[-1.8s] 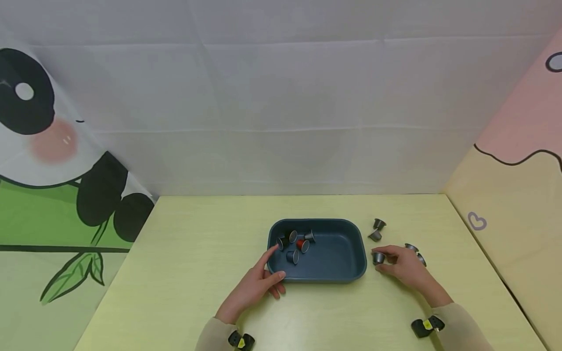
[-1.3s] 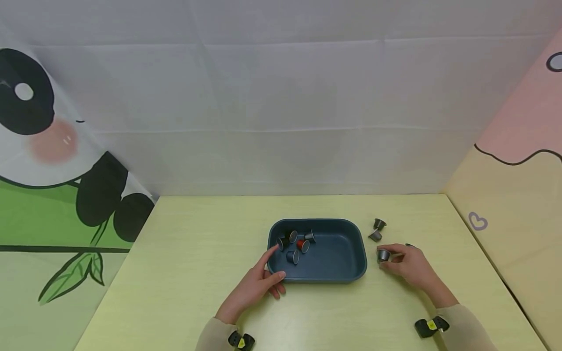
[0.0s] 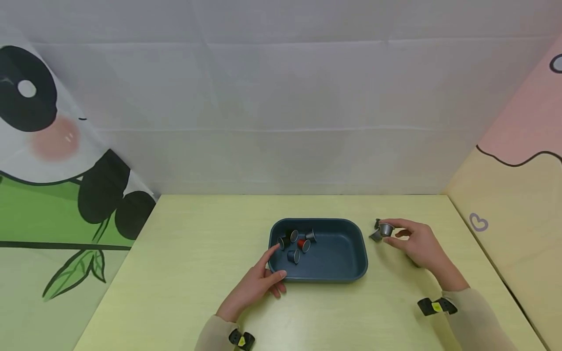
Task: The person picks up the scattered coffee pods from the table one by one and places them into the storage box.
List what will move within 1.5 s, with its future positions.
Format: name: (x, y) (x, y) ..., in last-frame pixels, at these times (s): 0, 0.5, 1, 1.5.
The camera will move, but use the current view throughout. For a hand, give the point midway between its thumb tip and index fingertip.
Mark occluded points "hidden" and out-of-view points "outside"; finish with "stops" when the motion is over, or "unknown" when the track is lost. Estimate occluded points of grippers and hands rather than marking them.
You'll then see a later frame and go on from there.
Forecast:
silver coffee pod: (385, 230) (374, 218) (361, 211) (344, 205)
right hand: (374, 231) (363, 219) (350, 211) (335, 207)

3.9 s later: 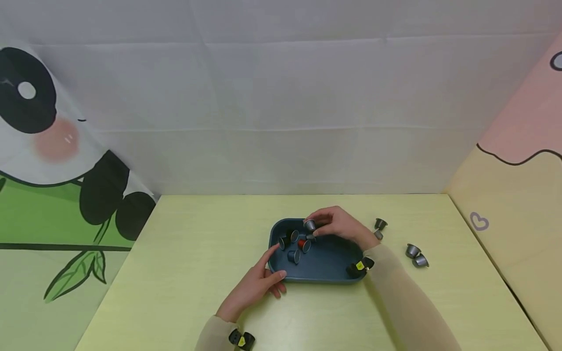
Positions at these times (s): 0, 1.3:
silver coffee pod: (310, 225) (306, 240)
right hand: (302, 226) (297, 241)

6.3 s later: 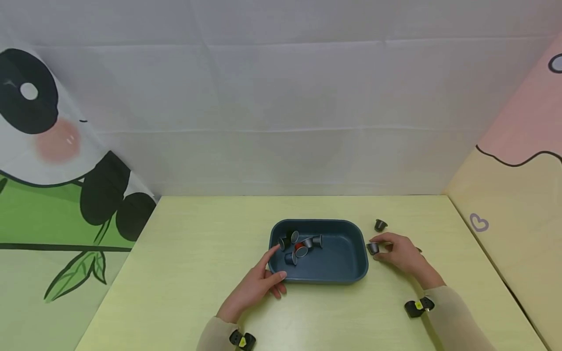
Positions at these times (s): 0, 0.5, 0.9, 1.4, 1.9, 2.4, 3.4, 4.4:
silver coffee pod: (373, 248) (375, 245) (376, 240) (380, 235) (380, 228) (375, 217) (345, 200) (323, 205)
right hand: (363, 249) (365, 246) (368, 242) (371, 237) (370, 229) (365, 219) (336, 202) (315, 207)

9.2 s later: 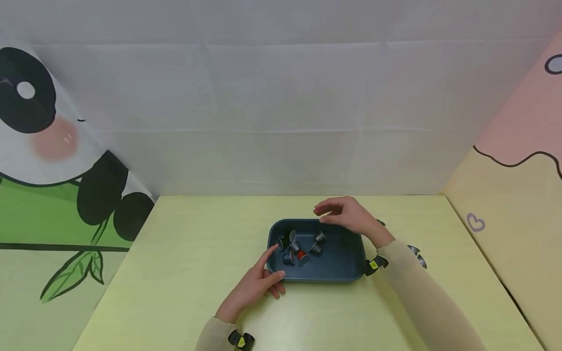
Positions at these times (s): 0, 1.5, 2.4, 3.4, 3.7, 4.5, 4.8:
black coffee pod: (381, 223) (381, 223) (377, 229) (378, 228) (379, 223) (372, 213) (367, 207)
right hand: (309, 215) (368, 214) (364, 228) (367, 227) (368, 223) (361, 212) (356, 208)

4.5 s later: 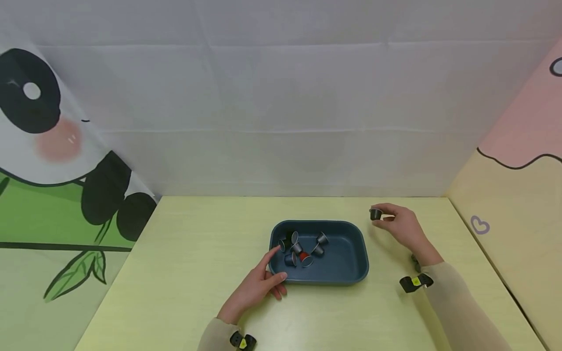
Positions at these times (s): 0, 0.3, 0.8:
black coffee pod: (375, 214) (370, 209) (352, 203)
right hand: (364, 214) (358, 210) (341, 204)

